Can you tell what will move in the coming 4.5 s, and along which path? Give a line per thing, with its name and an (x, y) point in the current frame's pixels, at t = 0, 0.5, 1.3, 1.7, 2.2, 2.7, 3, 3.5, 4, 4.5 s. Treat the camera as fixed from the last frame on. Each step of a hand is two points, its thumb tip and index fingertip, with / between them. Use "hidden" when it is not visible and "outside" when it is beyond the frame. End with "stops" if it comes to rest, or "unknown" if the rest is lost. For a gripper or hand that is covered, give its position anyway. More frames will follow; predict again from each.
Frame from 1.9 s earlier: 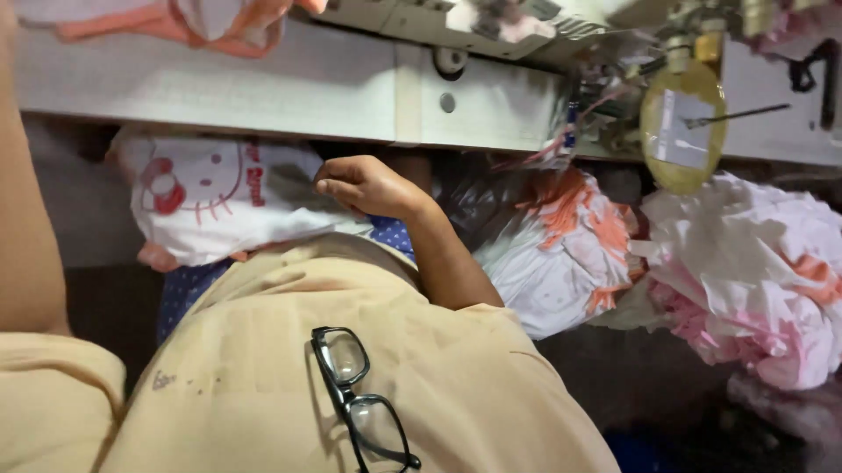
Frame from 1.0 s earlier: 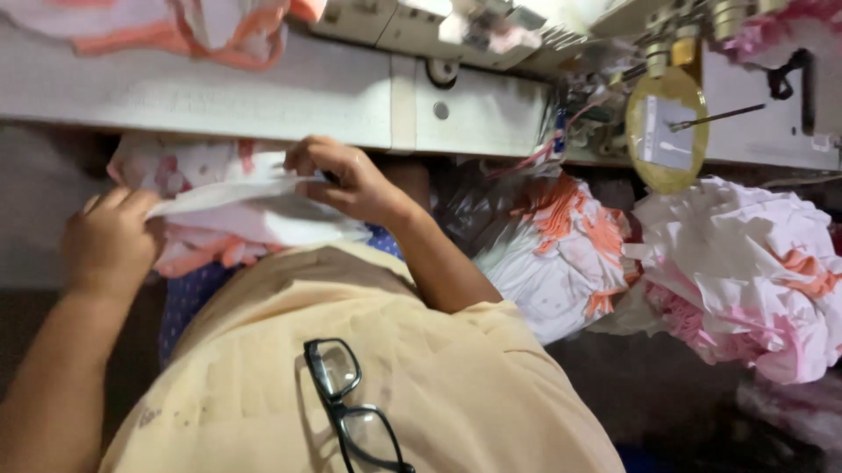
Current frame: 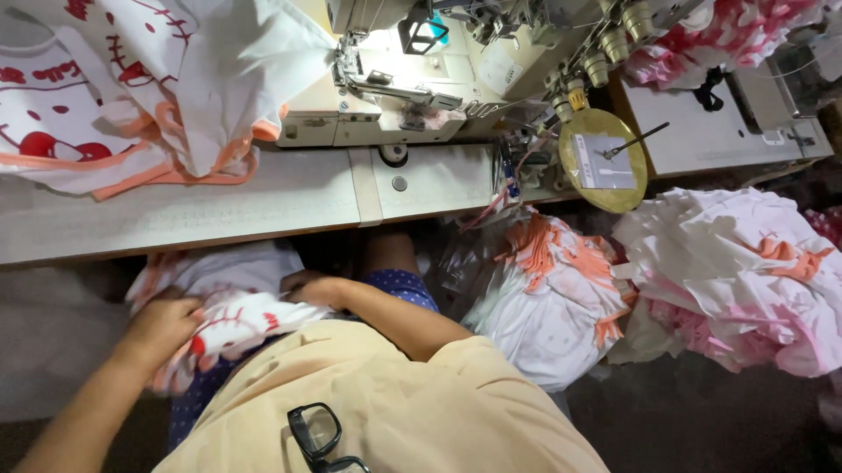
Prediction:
white Hello Kitty shirt with orange trim: (237, 322) (252, 315) (275, 192) (282, 193) (296, 195) (300, 220) (286, 196) (295, 170) (267, 151) (270, 119)
left hand: (201, 320)/(204, 318) (229, 364)/(225, 319) (310, 128)/(316, 76) (309, 92)/(313, 80) (327, 81)/(326, 86) (327, 140)/(324, 113) (347, 142)/(337, 91) (250, 182)/(261, 166) (183, 118)/(202, 97) (237, 232)/(277, 205)
right hand: (284, 299)/(285, 301) (299, 281)/(295, 275) (333, 111)/(327, 89) (345, 129)/(343, 124) (345, 125)/(344, 147) (342, 161)/(334, 166) (349, 152)/(337, 160) (348, 132)/(356, 157) (347, 142)/(356, 164) (348, 142)/(347, 149)

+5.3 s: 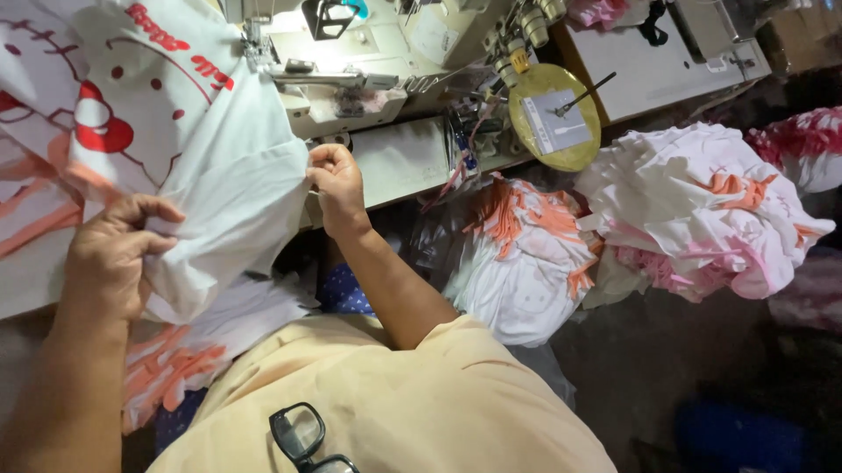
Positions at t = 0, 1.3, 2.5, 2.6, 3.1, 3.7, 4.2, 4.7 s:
white Hello Kitty shirt with orange trim: (197, 158) (225, 162) (207, 102) (195, 82) (169, 59) (86, 36) stops
white Hello Kitty shirt with orange trim: (224, 328) (224, 328) (224, 328) (224, 328) (224, 328) (224, 328) (165, 313) (144, 313)
left hand: (173, 249)/(174, 216) (203, 246)/(196, 177) (186, 117)/(195, 89) (218, 133)/(228, 103) (256, 124)/(263, 102) (102, 296)/(122, 265) (126, 336)/(132, 326) (121, 356)/(131, 341)
right hand: (311, 177)/(314, 159) (311, 165)/(306, 158) (282, 137)/(289, 158) (282, 135)/(286, 155) (279, 133)/(283, 156) (276, 279)/(280, 283) (246, 303)/(247, 296) (252, 312)/(253, 306)

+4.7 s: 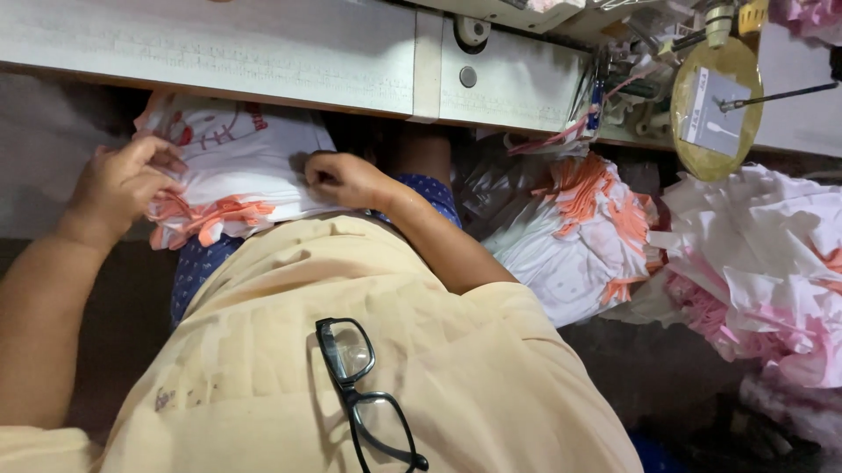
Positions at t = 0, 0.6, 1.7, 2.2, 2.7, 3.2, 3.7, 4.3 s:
white Hello Kitty shirt with orange trim: (237, 151) (244, 147) (342, 63) (315, 41) (355, 27) outside outside outside
left hand: (168, 179)/(180, 168) (191, 134)/(184, 136) outside outside outside outside outside (301, 92)/(346, 58)
right hand: (312, 191)/(314, 186) (298, 168)/(292, 154) outside (415, 21)/(400, 35) outside/(434, 25) outside/(427, 24) outside/(426, 10) outside/(423, 4)

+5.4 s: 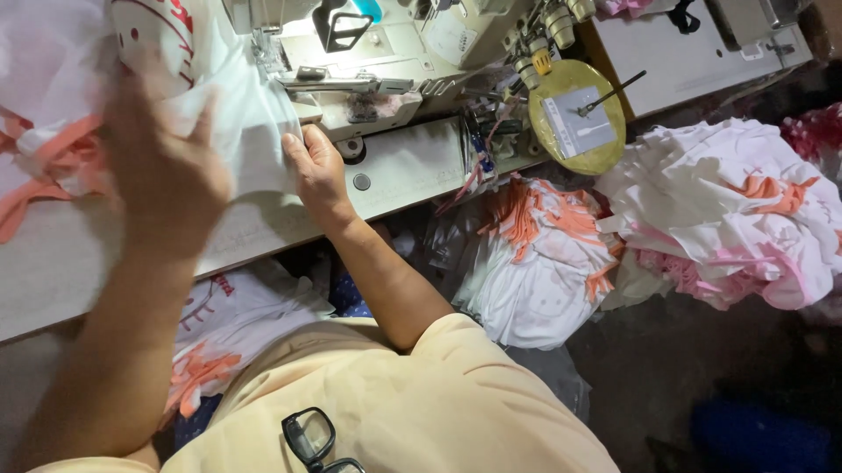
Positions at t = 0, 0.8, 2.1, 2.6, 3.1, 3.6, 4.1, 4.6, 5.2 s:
white Hello Kitty shirt with orange trim: (210, 105) hidden (145, 9) stops
white Hello Kitty shirt with orange trim: (243, 315) (243, 315) (195, 282) (214, 208) (225, 209) (238, 212) (241, 209) (210, 196) (225, 180)
right hand: (287, 135)/(290, 154) (275, 235)/(279, 247) (277, 252)/(285, 246) (275, 115)/(262, 92) (299, 129)/(291, 123) (289, 129)/(302, 83) (295, 124)/(291, 143) (301, 137)/(289, 151) (293, 127)/(301, 152)

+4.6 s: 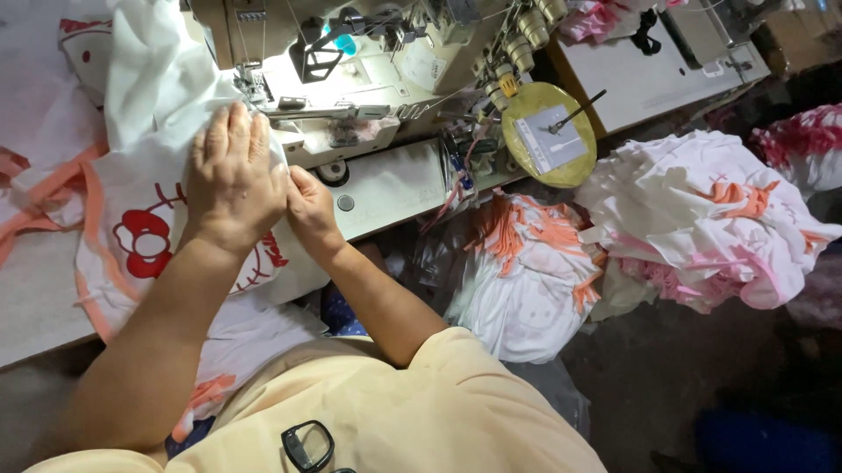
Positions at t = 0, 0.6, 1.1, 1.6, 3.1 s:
white Hello Kitty shirt with orange trim: (197, 230) (209, 216) (191, 187) (169, 166) (174, 131)
left hand: (278, 170)/(257, 118) (143, 225)/(159, 216) (91, 158)/(112, 138) (170, 287)/(171, 281) (153, 159)/(163, 138)
right hand: (286, 170)/(275, 183) (277, 162)/(285, 185) (280, 166)/(287, 189) (276, 154)/(280, 177) (279, 158)/(282, 179)

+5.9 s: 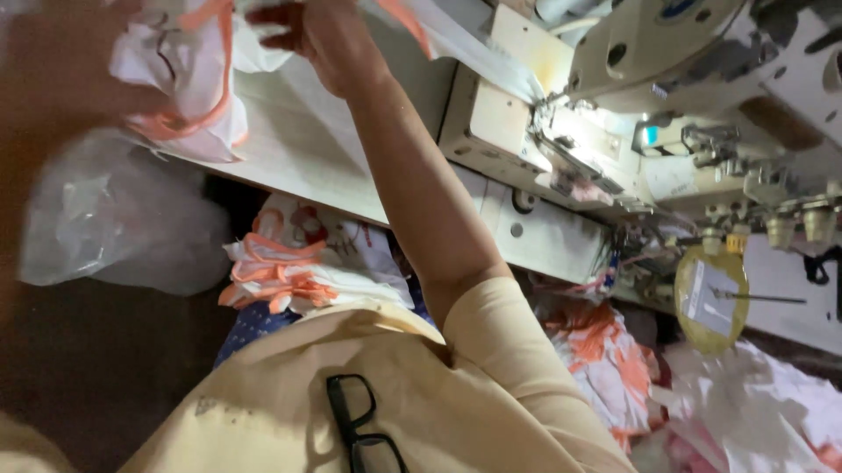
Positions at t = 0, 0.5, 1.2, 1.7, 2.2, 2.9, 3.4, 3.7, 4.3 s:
white Hello Kitty shirt with orange trim: (263, 39) (488, 125) stops
white Hello Kitty shirt with orange trim: (329, 250) (320, 238) (341, 252) (411, 174) (415, 185) (417, 185) (410, 179) (423, 174) (405, 150)
left hand: (162, 145)/(148, 54) (297, 220)/(317, 211) (330, 243)/(323, 243) (493, 126)/(511, 98) (514, 124)/(523, 134) (510, 123)/(523, 133) (513, 168)/(528, 147) (528, 167)/(538, 126) (383, 143)/(407, 132)
right hand: outside (362, 257)/(371, 262) (394, 271)/(397, 271) (512, 150)/(516, 129) (522, 171)/(509, 167) (525, 173)/(516, 167) (494, 182)/(482, 189) (510, 173)/(495, 177) (520, 170)/(513, 195)

